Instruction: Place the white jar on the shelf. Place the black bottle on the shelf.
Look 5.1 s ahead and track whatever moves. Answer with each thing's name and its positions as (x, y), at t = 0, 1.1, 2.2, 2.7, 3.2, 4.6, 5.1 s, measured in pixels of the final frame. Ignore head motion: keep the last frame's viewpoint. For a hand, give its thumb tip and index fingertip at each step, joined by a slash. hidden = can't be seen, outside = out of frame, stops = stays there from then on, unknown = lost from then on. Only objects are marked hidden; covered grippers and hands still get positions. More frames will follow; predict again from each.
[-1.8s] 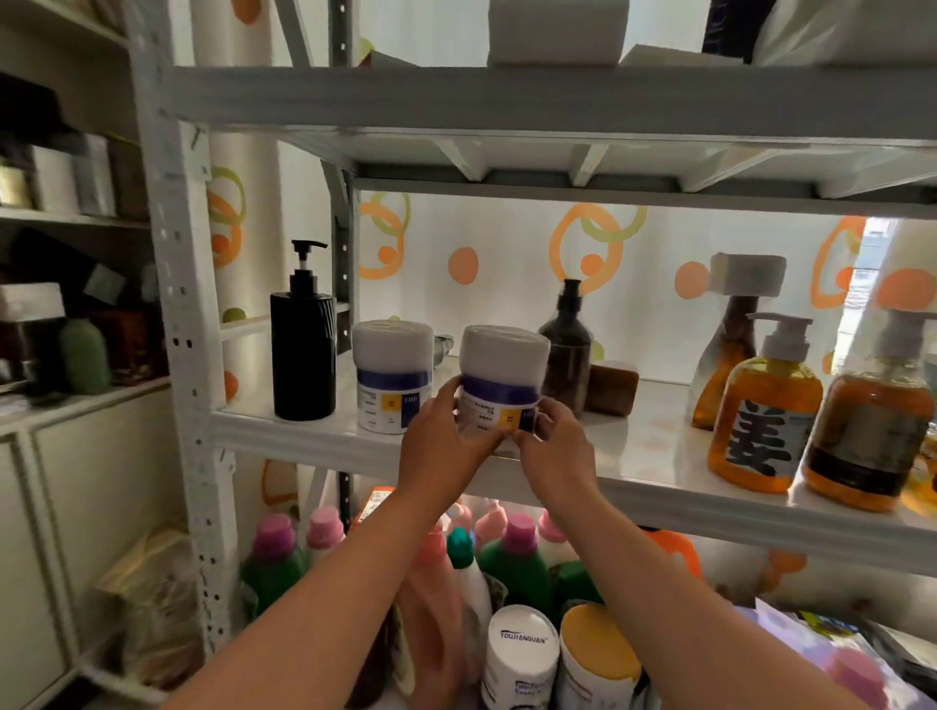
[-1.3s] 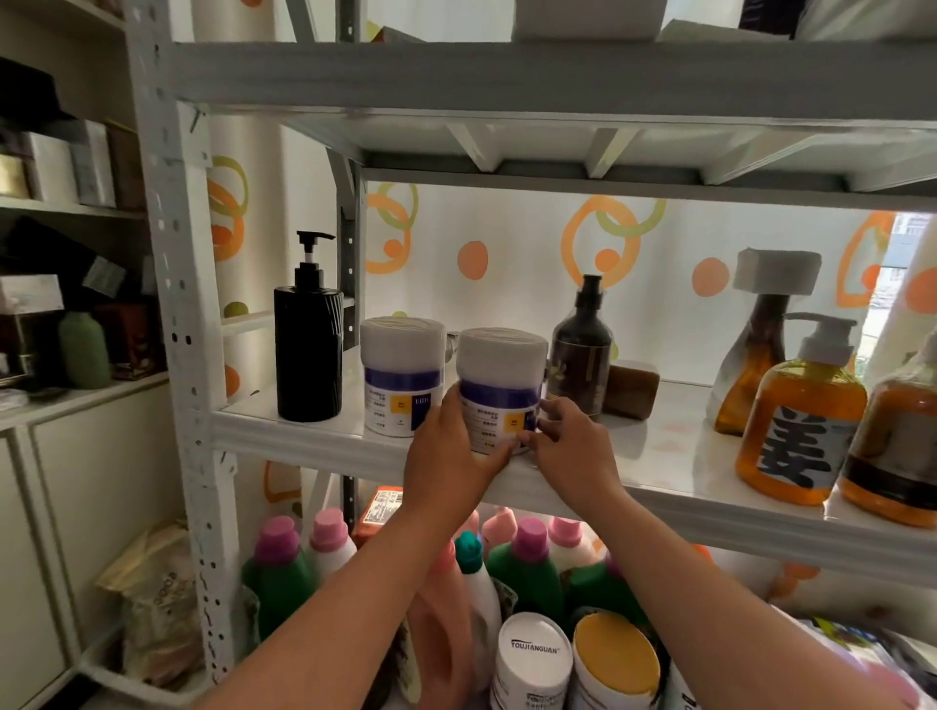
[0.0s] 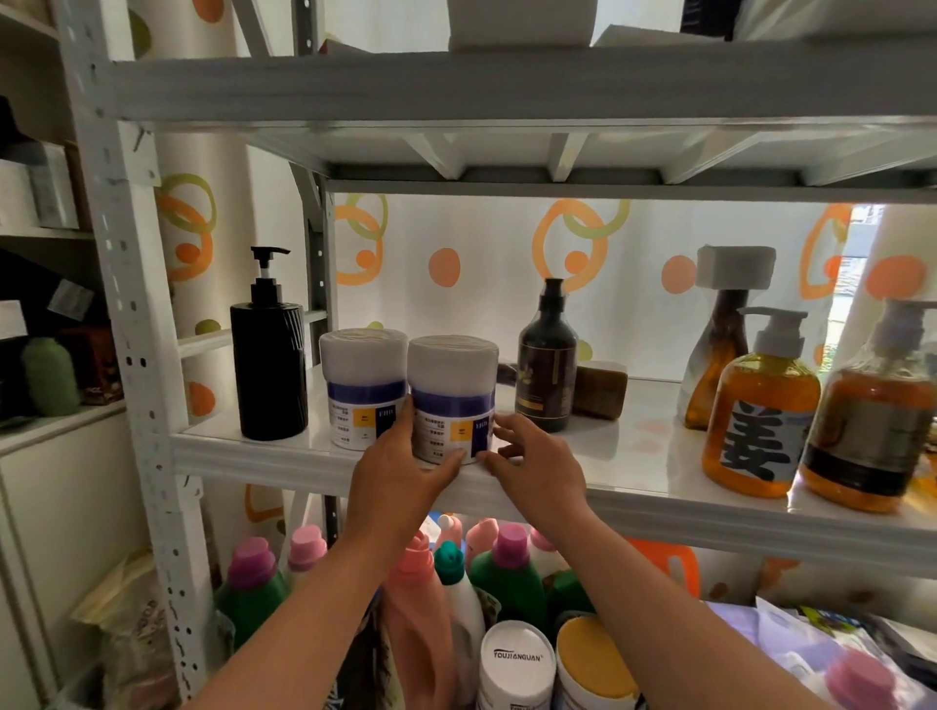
dark round-shouldered pump bottle: (546, 362) (548, 353) (545, 354) (528, 350) (501, 335) (494, 347) (494, 347)
left hand: (465, 448)/(419, 385) (561, 371)/(505, 356) (561, 382)/(523, 363) (555, 383)/(502, 347) (544, 377)/(505, 339) (571, 375)/(549, 367) (564, 376)/(539, 367)
right hand: (478, 450)/(491, 412) (541, 400)/(582, 361) (547, 417)/(555, 377) (548, 407)/(548, 389) (533, 425)/(530, 411) (590, 403)/(610, 358) (585, 399)/(611, 365)

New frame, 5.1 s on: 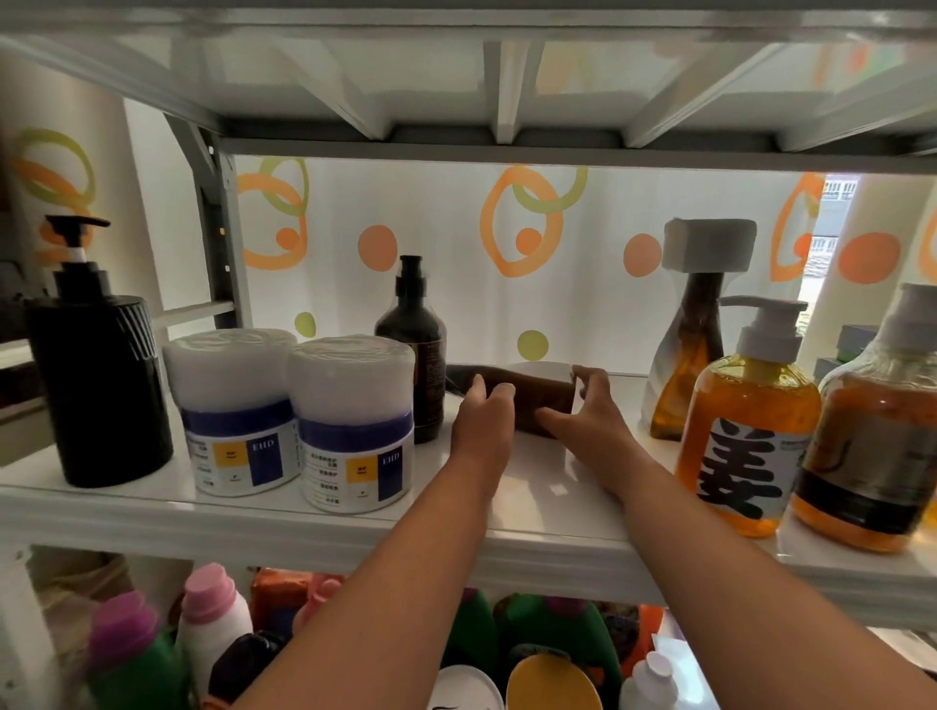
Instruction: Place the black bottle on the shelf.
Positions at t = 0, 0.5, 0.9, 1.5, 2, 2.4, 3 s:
brown spray bottle with foam-wrapped head: (526, 397) (531, 416) (545, 414) (543, 433) (540, 448) (530, 450) (503, 459)
left hand: (507, 384)/(480, 370) (511, 386)/(493, 372) (528, 386)/(506, 361) (521, 383)/(531, 382) (496, 388)/(513, 360) (504, 388)/(521, 410) (470, 397)/(477, 398)
right hand: (535, 410)/(566, 366) (514, 423)/(565, 379) (514, 438)/(582, 387) (509, 446)/(581, 409) (553, 450)/(560, 439) (542, 455)/(550, 440) (511, 471)/(522, 452)

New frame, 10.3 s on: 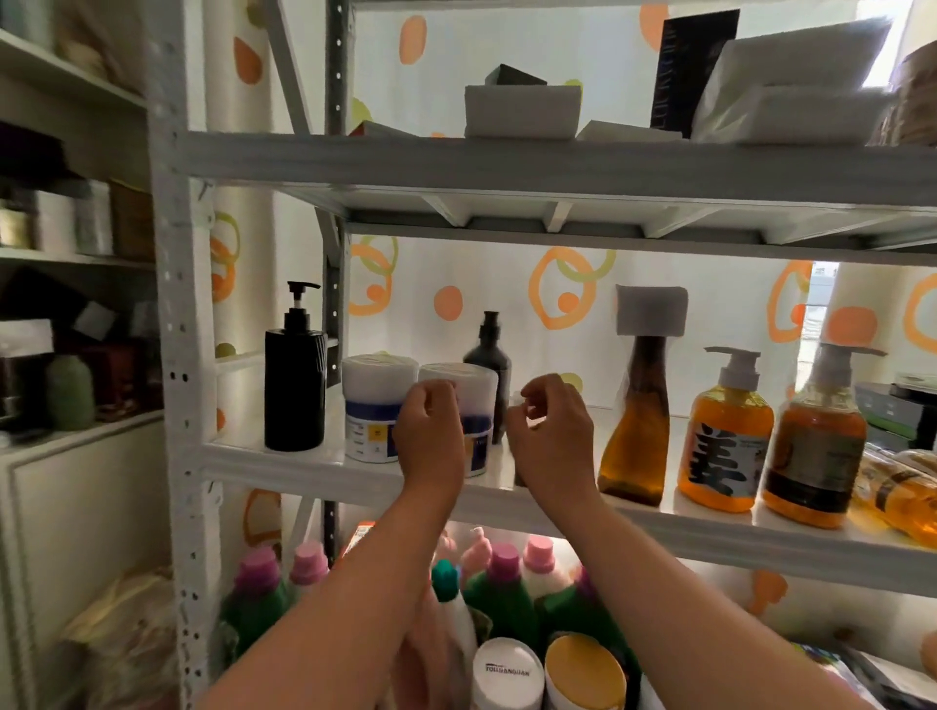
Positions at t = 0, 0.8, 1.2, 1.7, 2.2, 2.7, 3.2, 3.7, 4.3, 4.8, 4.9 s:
white jar with blue band: (468, 413) (456, 423) (473, 427) (483, 435) stops
white jar with blue band: (376, 408) (380, 408) (402, 412) stops
dark round-shouldered pump bottle: (489, 372) (489, 372) (489, 372) (489, 372) (489, 372) (483, 355) (483, 353) (491, 333) (400, 283) (338, 312) (334, 323)
black ribbed pump bottle: (294, 382) (294, 382) (294, 382) (294, 382) (296, 372) (277, 376) (262, 376) stops
left hand: (438, 383)/(453, 385) (406, 432)/(354, 388) (424, 437)/(372, 390) (385, 397)/(358, 386) (332, 388)/(275, 370) (312, 410)/(260, 369) (294, 407)/(233, 365) (402, 329)/(391, 304) (410, 322)/(380, 286) (349, 341)/(324, 312) (342, 348)/(317, 321)
right hand: (511, 399)/(523, 388) (431, 401)/(468, 357) (448, 404)/(485, 357) (472, 352)/(493, 339) (482, 350)/(513, 335) (471, 365)/(492, 367) (460, 369)/(481, 368) (471, 322)/(497, 309) (381, 300)/(389, 261) (321, 314)/(336, 272) (315, 323)/(331, 281)

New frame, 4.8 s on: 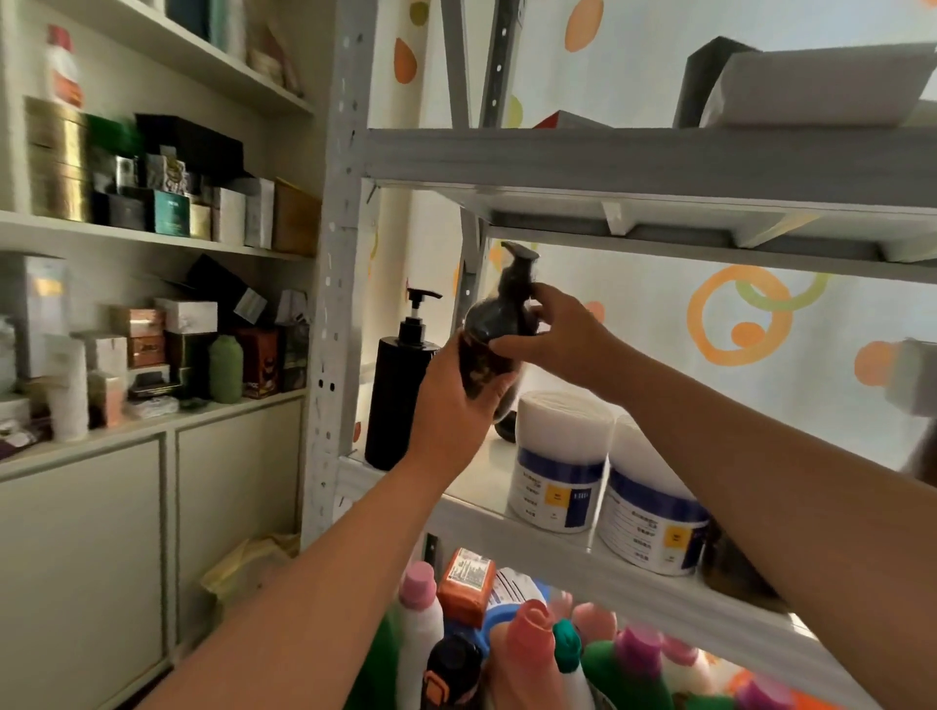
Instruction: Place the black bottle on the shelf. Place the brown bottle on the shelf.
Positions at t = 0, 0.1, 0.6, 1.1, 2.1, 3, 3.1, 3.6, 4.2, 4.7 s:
dark round-shouldered pump bottle: (495, 334) (487, 344) (468, 406) (464, 407) (484, 352) stops
slim green bottle with white tag: hidden hidden hidden hidden hidden (570, 396) (570, 396) (569, 401) (581, 400) (623, 368)
left hand: (511, 373)/(484, 334) (502, 380)/(475, 343) (488, 424)/(454, 399) (476, 451)/(434, 408) (522, 406)/(516, 406) (551, 397)/(520, 383) (541, 397)/(509, 381) (546, 421)/(521, 406) (558, 412)/(568, 375) (599, 387)/(612, 342)
right hand: (488, 340)/(504, 290) (478, 349)/(494, 299) (456, 392)/(467, 374) (464, 405)/(482, 366) (569, 348)/(562, 351) (580, 379)/(584, 391) (577, 385)/(592, 405) (576, 402)/(583, 404) (602, 394)/(610, 373) (640, 347)/(678, 349)

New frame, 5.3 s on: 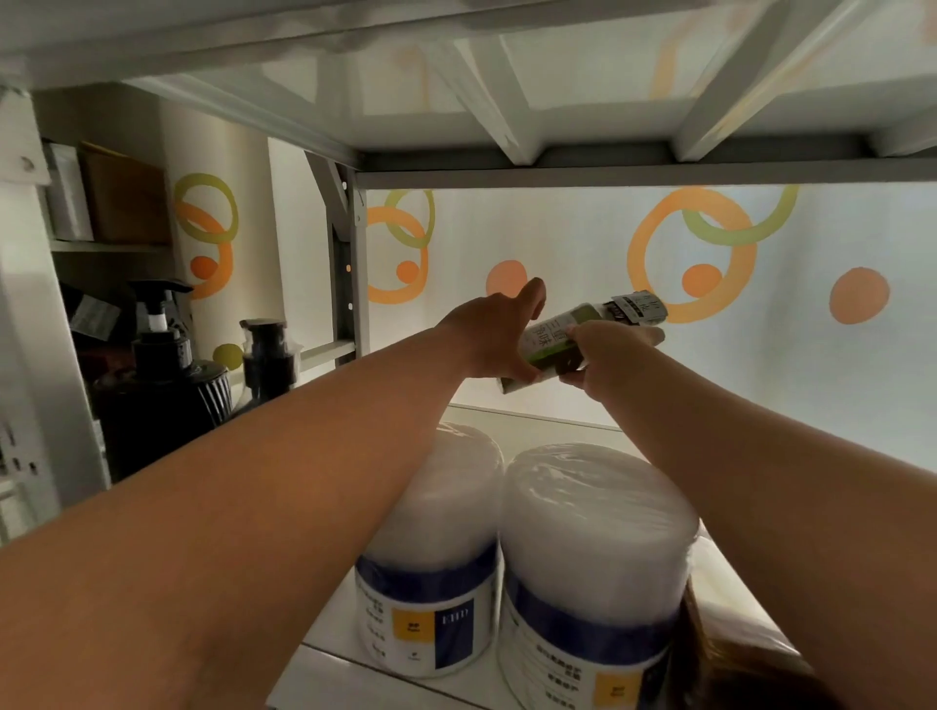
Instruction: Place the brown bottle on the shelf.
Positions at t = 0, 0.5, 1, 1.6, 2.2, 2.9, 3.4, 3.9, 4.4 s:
slim green bottle with white tag: (568, 340) (570, 329) (551, 371) (550, 391) (519, 391) (385, 401) (349, 326) (334, 334) (323, 413)
left hand: (541, 376)/(532, 312) (583, 326)/(551, 274) (553, 361)/(534, 345) (550, 404)/(529, 372) (505, 402)/(506, 372) (419, 363)/(393, 334) unknown
right hand: (575, 327)/(612, 326) (564, 335)/(596, 290) (558, 411)/(562, 337) (555, 436)/(564, 374) (517, 406)/(533, 368) (413, 367)/(404, 334) (405, 359)/(393, 332) (407, 363)/(409, 337) (506, 363)/(502, 332)

